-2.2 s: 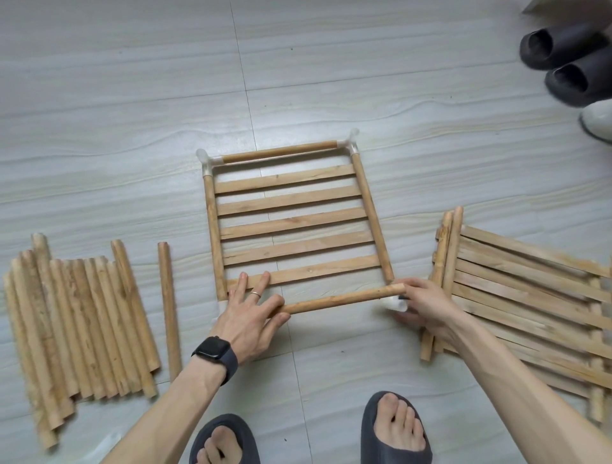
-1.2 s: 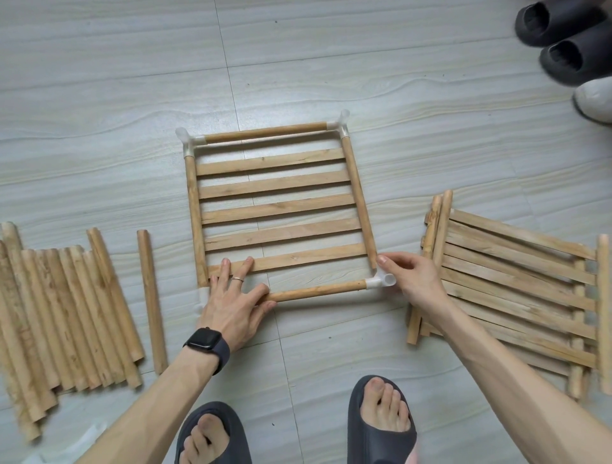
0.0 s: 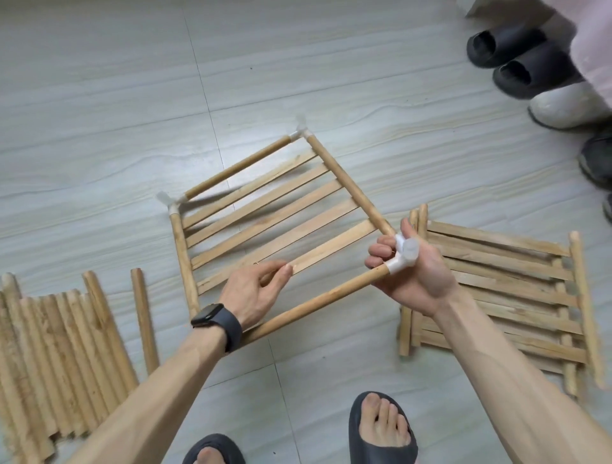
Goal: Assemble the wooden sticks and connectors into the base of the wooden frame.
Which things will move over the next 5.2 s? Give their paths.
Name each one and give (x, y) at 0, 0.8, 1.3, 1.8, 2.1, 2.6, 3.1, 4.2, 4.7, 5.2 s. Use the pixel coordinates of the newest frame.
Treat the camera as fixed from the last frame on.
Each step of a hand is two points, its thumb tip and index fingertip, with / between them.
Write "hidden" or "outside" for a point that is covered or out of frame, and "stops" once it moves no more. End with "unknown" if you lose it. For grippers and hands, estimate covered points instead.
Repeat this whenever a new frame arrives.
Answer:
slatted wooden frame base: (273, 225) (266, 226) (252, 240) (249, 248) (252, 246) (255, 246) (255, 244) (297, 248) (262, 319) (258, 257)
white plastic corner connector: (403, 254) (393, 250) hidden hidden hidden hidden hidden (522, 294) hidden hidden
left hand: (287, 267)/(290, 264) (294, 269)/(290, 260) (265, 330)/(265, 279) (181, 342)/(191, 296) (182, 339)/(192, 300) (189, 336)/(196, 298) (188, 330)/(198, 298) (261, 395)/(249, 335) (260, 205)/(238, 210) (305, 215)/(300, 192)
right hand: (398, 215)/(388, 243) (387, 213)/(377, 234) (324, 323)/(319, 260) (346, 303)/(323, 266) (353, 307)/(327, 269) (352, 303)/(330, 267) (351, 297)/(336, 275) (517, 161)/(396, 178) (387, 347)/(320, 318) (432, 332)/(333, 278)

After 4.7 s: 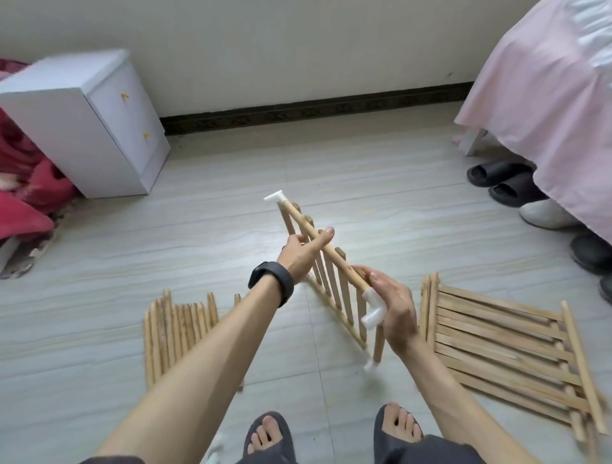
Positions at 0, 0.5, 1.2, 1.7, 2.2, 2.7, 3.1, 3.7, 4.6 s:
slatted wooden frame base: (328, 276) (327, 257) (326, 258) (336, 254) (340, 275) (340, 276) (342, 280) (342, 285) (323, 310)
white plastic corner connector: (374, 310) (368, 295) (357, 293) (378, 282) (392, 319) (383, 310) stops
left hand: (333, 229)/(317, 243) (347, 243)/(346, 235) (340, 246)/(339, 237) (356, 235)/(346, 228) (279, 321)/(264, 306) (286, 322)/(284, 325) (290, 334)/(289, 332) (290, 335)/(288, 317) (271, 377)/(280, 345)
right hand: (373, 275)/(350, 270) (390, 273)/(358, 269) (374, 278)/(353, 274) (389, 270)/(368, 263) (396, 313)/(392, 309) (300, 336)/(314, 299) (292, 339)/(299, 316) (314, 357)/(311, 317) (388, 364)/(372, 337)

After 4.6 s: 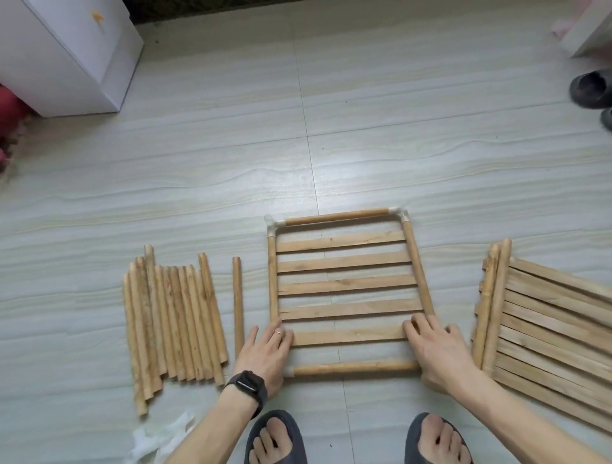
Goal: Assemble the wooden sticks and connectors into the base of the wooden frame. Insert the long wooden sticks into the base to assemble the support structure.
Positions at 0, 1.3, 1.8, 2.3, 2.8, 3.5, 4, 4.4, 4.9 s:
slatted wooden frame base: (346, 285) (353, 320) stops
round wooden stick: (238, 311) (298, 289) (308, 190) (270, 214) (258, 213) (251, 222) stops
round wooden stick: (213, 308) (213, 308) (213, 308) (213, 308) (213, 308) (213, 308) (209, 315) (302, 309) (484, 207)
left hand: (278, 366)/(290, 326) (285, 313)/(295, 304) (283, 298)/(262, 273) (283, 297)/(264, 272) (284, 297)/(266, 274) (219, 319)/(203, 313) (216, 319)/(205, 325) (292, 287)/(296, 309) (312, 309)/(294, 276)
right hand: (430, 362)/(409, 324) (298, 297)/(281, 266) (287, 196)/(292, 208) (259, 227)/(270, 231) (252, 225)/(267, 226) (292, 315)/(302, 282) (289, 320)/(300, 282) (306, 303)/(318, 294) (441, 205)/(436, 224)

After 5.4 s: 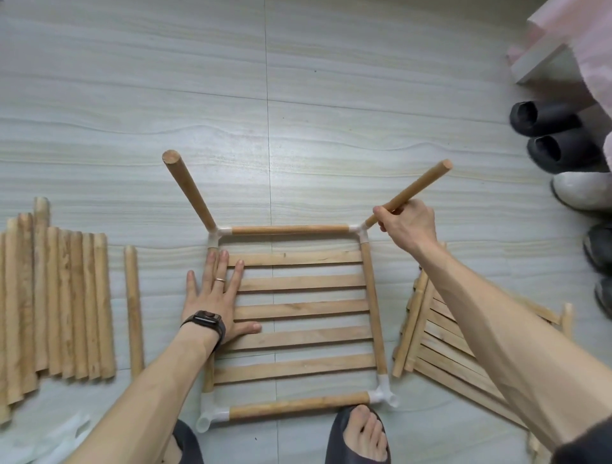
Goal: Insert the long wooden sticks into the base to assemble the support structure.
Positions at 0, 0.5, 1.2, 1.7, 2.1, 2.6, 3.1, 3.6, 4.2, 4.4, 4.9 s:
round wooden stick: (407, 194) (394, 149) stops
round wooden stick: (134, 314) (134, 314) (134, 314) (259, 359) (425, 359) (471, 375) (433, 393) (433, 369) (395, 373) stops
left hand: (266, 321)/(235, 257) (265, 314)/(238, 255) (136, 319)/(116, 317) (265, 352)/(263, 362) (285, 346)/(274, 301) (275, 347)/(266, 309) (275, 345)/(267, 309) (278, 343)/(272, 304) (108, 340)/(87, 332) (117, 342)/(88, 344) (93, 358)/(93, 365)
right hand: (378, 205)/(378, 222) (344, 252)/(362, 236) (266, 312)/(267, 267) (263, 340)/(256, 304) (391, 335)/(381, 328) (421, 349)/(408, 376) (388, 361)/(385, 363) (377, 354)/(379, 354) (244, 357)/(225, 318) (266, 334)/(234, 315) (265, 327)/(237, 309)

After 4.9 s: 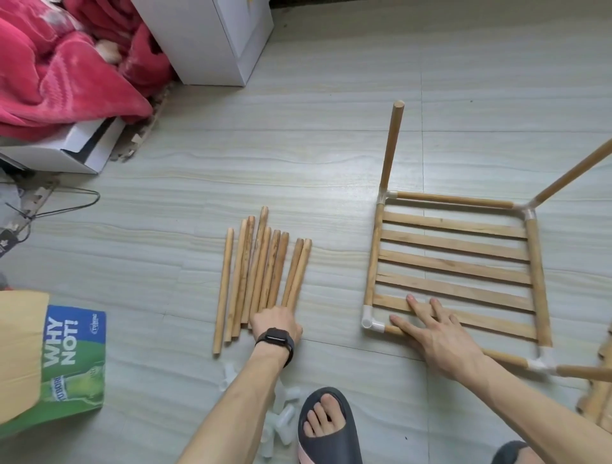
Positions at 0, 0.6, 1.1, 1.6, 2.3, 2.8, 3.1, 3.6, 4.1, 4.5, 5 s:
round wooden stick: (288, 287) (342, 285) (452, 276) (435, 302) (408, 309) (384, 318) (385, 307) (375, 299) (384, 312) (384, 362) (384, 362)
round wooden stick: (296, 285) (339, 295) (339, 295) (339, 295) (339, 295) (339, 295) (339, 295) (339, 295) (339, 295) (339, 295) (308, 278)
left hand: (284, 322)/(283, 328) (317, 290)/(330, 311) (370, 330)/(370, 310) (375, 324)/(370, 312) (372, 323)/(369, 315) (369, 323)/(366, 322) (355, 287)/(365, 286) (404, 276)/(388, 312) (406, 288)/(404, 337) (342, 254)/(369, 278) (322, 308)/(310, 281)
right hand: (416, 333)/(390, 310) (384, 316)/(397, 267) (426, 290)/(428, 311) (398, 311)/(398, 314) (375, 320)/(378, 317) (364, 329)/(371, 325) (379, 329)/(381, 310) (416, 337)/(403, 324) (418, 342)/(406, 326) (397, 347)/(399, 311) (398, 350)/(399, 308)

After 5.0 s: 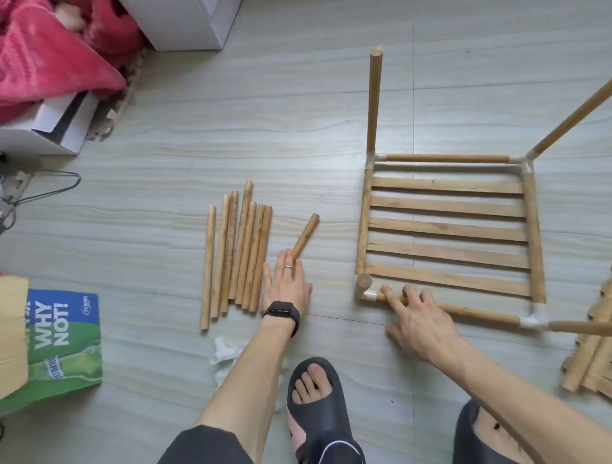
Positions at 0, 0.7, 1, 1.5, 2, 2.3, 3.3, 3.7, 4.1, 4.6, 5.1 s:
round wooden stick: (295, 252) (270, 267) stops
white plastic corner connector: hidden hidden (274, 366) (307, 243) (387, 254) (400, 278) (373, 325) (376, 342) (377, 352) (376, 358) (378, 373)
left hand: (308, 281)/(296, 254) (283, 373)/(282, 350) (280, 357)/(271, 343) (295, 216)/(305, 241) (387, 205)/(392, 229) (408, 315)/(386, 258) (365, 345)/(374, 282) (371, 343)/(361, 295) (376, 359)/(360, 314) (380, 369)/(361, 322) (383, 392)/(365, 339)
right hand: (384, 319)/(386, 278) (384, 325)/(387, 281) (405, 338)/(389, 302) (377, 290)/(380, 259) (406, 257)/(393, 255) (426, 271)/(409, 281) (396, 335)/(392, 320) (393, 365)/(392, 343) (391, 375)/(393, 358) (389, 385)/(392, 362) (390, 398)/(389, 368)

